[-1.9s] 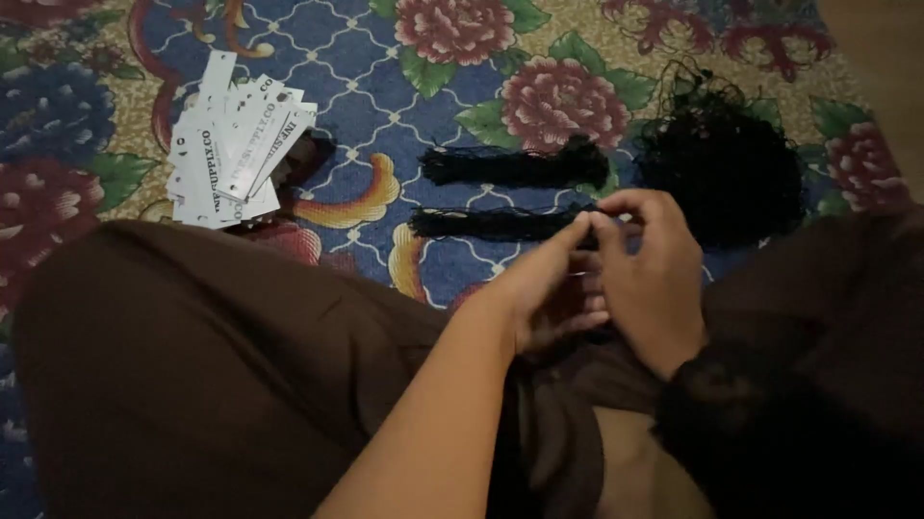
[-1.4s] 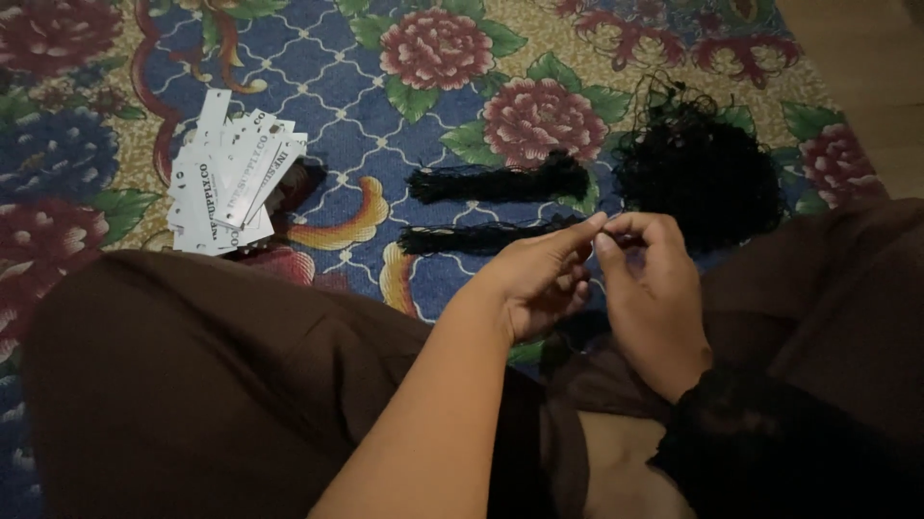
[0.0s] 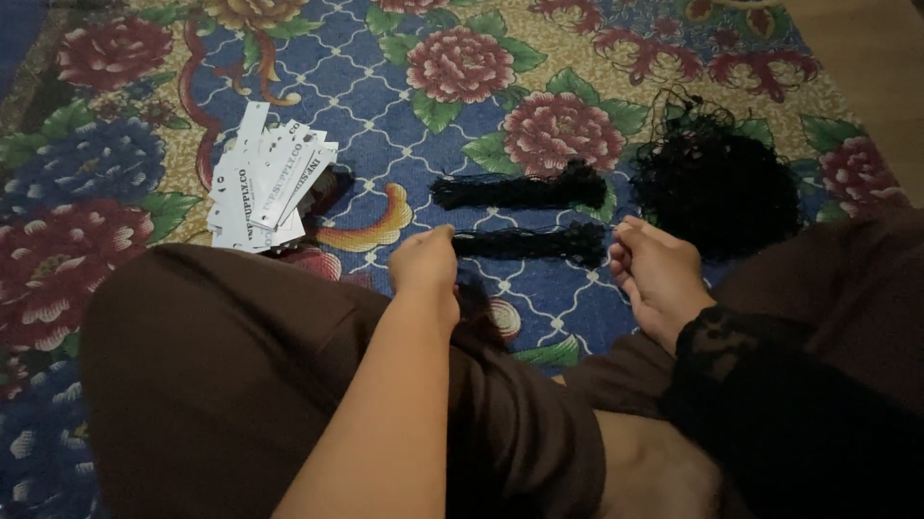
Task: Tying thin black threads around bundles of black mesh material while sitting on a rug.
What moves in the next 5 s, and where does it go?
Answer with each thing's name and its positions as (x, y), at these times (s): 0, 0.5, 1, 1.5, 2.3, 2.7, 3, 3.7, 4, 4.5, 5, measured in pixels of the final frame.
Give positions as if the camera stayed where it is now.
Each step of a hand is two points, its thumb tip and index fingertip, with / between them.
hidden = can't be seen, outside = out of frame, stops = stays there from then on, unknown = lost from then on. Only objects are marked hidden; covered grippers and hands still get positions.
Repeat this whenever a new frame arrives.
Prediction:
left hand: (449, 224)/(440, 236) (442, 245)/(440, 249) (446, 248)/(430, 252) (459, 238)/(441, 234) (477, 253)/(460, 242) (478, 256)/(466, 245) (485, 261)/(474, 251) (483, 256)/(473, 244) (488, 259)/(480, 246) (499, 264)/(491, 251) (502, 267)/(495, 255)
right hand: (626, 226)/(629, 221) (605, 245)/(610, 237) (602, 251)/(608, 243) (601, 250)/(607, 242) (696, 212)/(679, 203) (651, 226)/(667, 215) (659, 227)/(655, 226) (682, 209)/(679, 199) (666, 191)/(661, 189) (637, 196)/(638, 191) (641, 190)/(657, 193)

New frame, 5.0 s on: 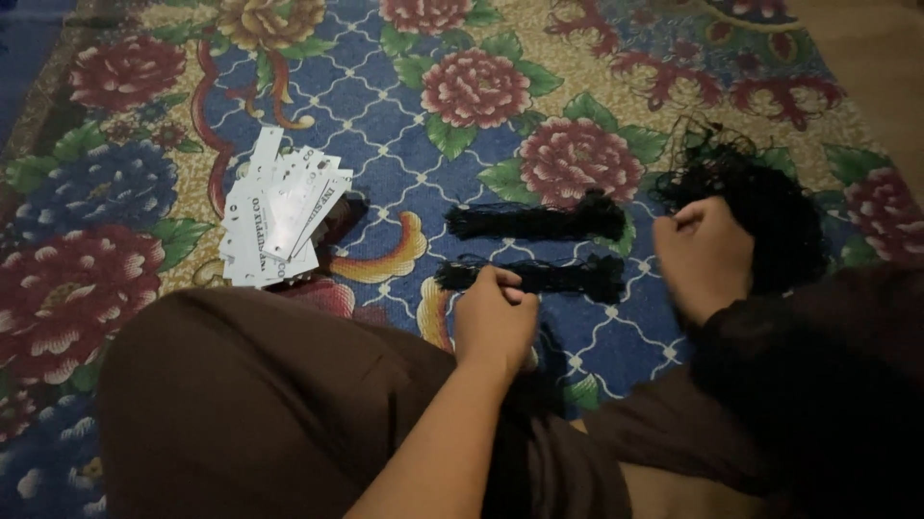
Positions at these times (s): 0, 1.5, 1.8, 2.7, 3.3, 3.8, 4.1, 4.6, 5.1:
thin black thread: hidden (649, 265) (658, 262) (569, 311) (563, 319) (633, 307) (613, 307) (563, 298) (563, 296)
left hand: (523, 302)/(515, 288) (533, 316)/(533, 305) (535, 315)/(534, 304) (578, 285)/(574, 311) (574, 306)/(571, 295) (573, 323)/(592, 319) (577, 319)/(596, 314) (554, 300)/(556, 288) (555, 284)/(548, 281)
right hand: (666, 224)/(682, 227) (664, 257)/(655, 247) (676, 250)/(668, 232) (572, 318)/(563, 321) (566, 335)/(556, 334) (700, 232)/(692, 240) (666, 241)/(655, 268) (718, 229)/(702, 238) (577, 298)/(573, 284)

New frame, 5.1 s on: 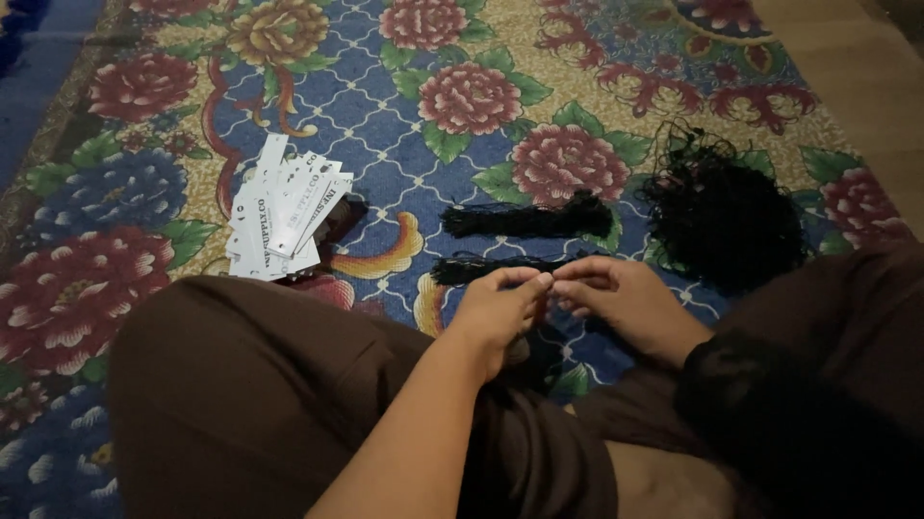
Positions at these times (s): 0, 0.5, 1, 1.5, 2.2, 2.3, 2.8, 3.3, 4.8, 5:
thin black thread: (550, 287) (547, 292) (552, 292) (552, 296) (539, 262) (536, 260) (527, 260) hidden hidden hidden
thin black thread: hidden hidden hidden hidden hidden hidden hidden hidden (574, 280) (566, 310)
left hand: (542, 275)/(536, 274) (535, 275)/(532, 271) (544, 291)/(545, 290) (546, 297)/(540, 291) (485, 266)/(468, 266) (475, 262)/(456, 263) (450, 264)/(435, 267) (448, 262)/(423, 265) (570, 263)/(585, 289) (582, 270)/(589, 282)
right hand: (563, 287)/(559, 275) (553, 307)/(551, 298) (556, 291)/(551, 282) (561, 307)/(558, 296) (600, 265)/(599, 259) (603, 262)/(606, 255) (606, 265)/(607, 255) (625, 246)/(637, 232) (581, 282)/(577, 269) (575, 322)/(566, 307)

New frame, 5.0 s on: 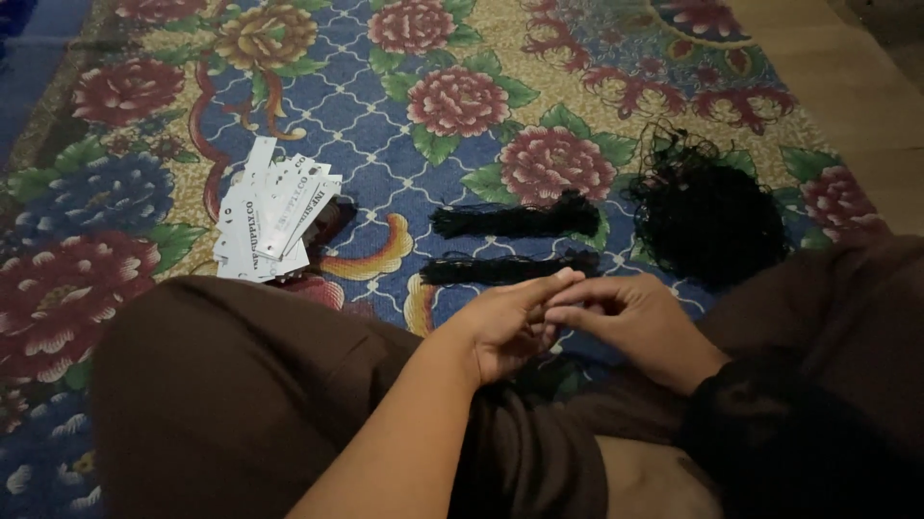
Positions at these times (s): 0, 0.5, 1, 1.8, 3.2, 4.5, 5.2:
thin black thread: (552, 307) (555, 285) (526, 256) (509, 254) hidden hidden hidden
left hand: (566, 268)/(574, 280) (549, 272)/(540, 269) (468, 253)/(453, 262) (437, 255)/(423, 258) (430, 259)/(410, 266) (481, 220)/(474, 223) (549, 252)/(556, 280)
right hand: (559, 319)/(551, 304) (564, 301)/(560, 284) (579, 261)/(584, 255) (585, 250)/(593, 249) (632, 256)/(638, 253) (643, 234)/(640, 233) (569, 256)/(570, 248)

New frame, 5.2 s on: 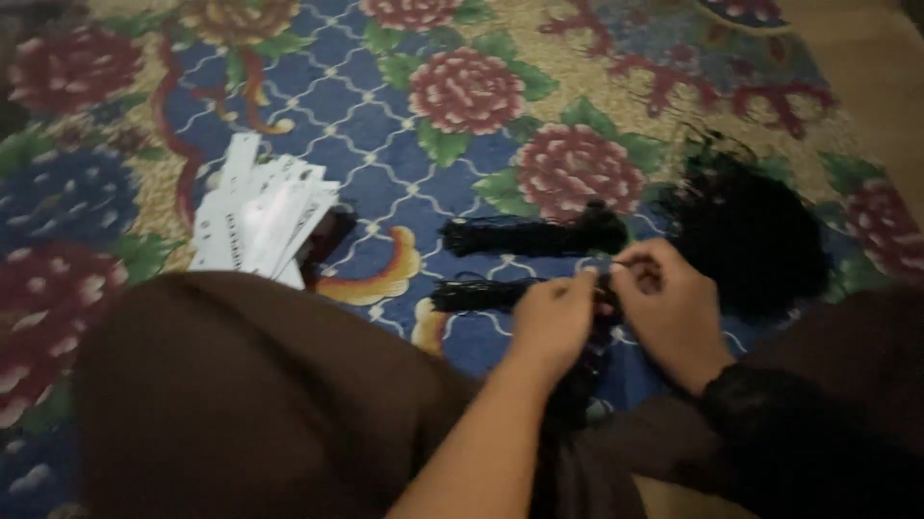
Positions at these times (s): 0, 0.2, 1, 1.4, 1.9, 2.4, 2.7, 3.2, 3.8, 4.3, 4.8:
thin black thread: (605, 270) (606, 279) (625, 295) (617, 291) (615, 292) (615, 296) (622, 308) (599, 308) (580, 253) (533, 193) (529, 187)
left hand: (597, 275)/(600, 302) (601, 288)/(605, 320) (612, 300)/(625, 329) (604, 299)/(615, 325) (604, 306)/(620, 330) (595, 300)/(617, 330) (618, 297)/(634, 312) (578, 305)/(590, 300) (504, 234)/(504, 236) (455, 208)/(449, 210) (453, 204)/(449, 205)
right hand: (616, 277)/(616, 268) (625, 283)/(628, 272) (642, 284)/(640, 280) (636, 280)/(638, 278) (639, 288)/(648, 286) (639, 294)/(634, 285) (621, 321)/(607, 309) (619, 315)/(603, 313) (653, 251)/(648, 249) (617, 196)/(614, 198) (603, 193)/(605, 195)

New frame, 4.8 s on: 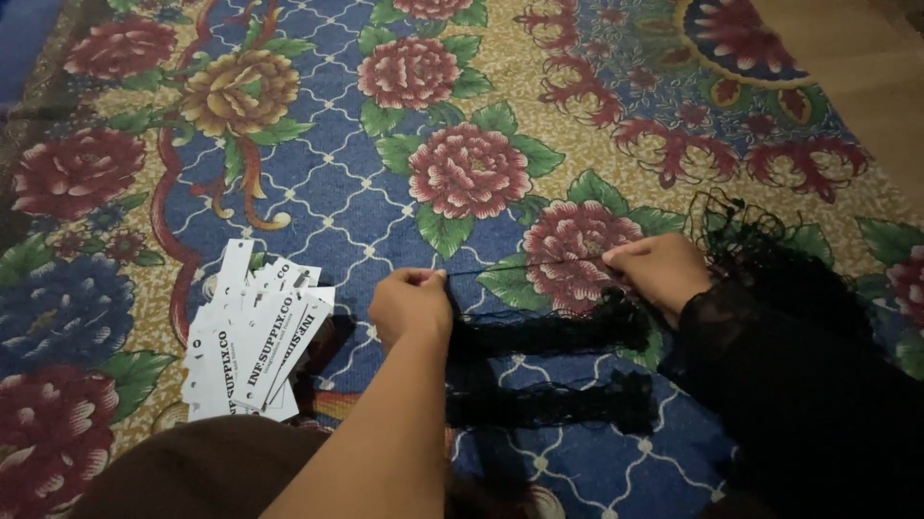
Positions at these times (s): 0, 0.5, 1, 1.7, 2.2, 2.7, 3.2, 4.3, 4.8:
thin black thread: hidden hidden hidden hidden hidden (686, 346) (705, 328) (522, 266) (520, 264)
left hand: (439, 282)/(435, 283) (443, 286)/(427, 290) (436, 306)/(421, 306) (446, 328)/(433, 324) (484, 338)/(473, 335) (674, 379)/(655, 311) (674, 362)/(681, 355) (430, 276)/(430, 273) (432, 277)/(433, 277)
right hand: (607, 264)/(608, 263) (607, 267)/(620, 253) (724, 313)/(726, 306) (683, 362)/(686, 340) (695, 358)/(686, 347) (706, 357)/(701, 332) (750, 322)/(743, 311) (613, 252)/(615, 247) (604, 257)/(603, 252)

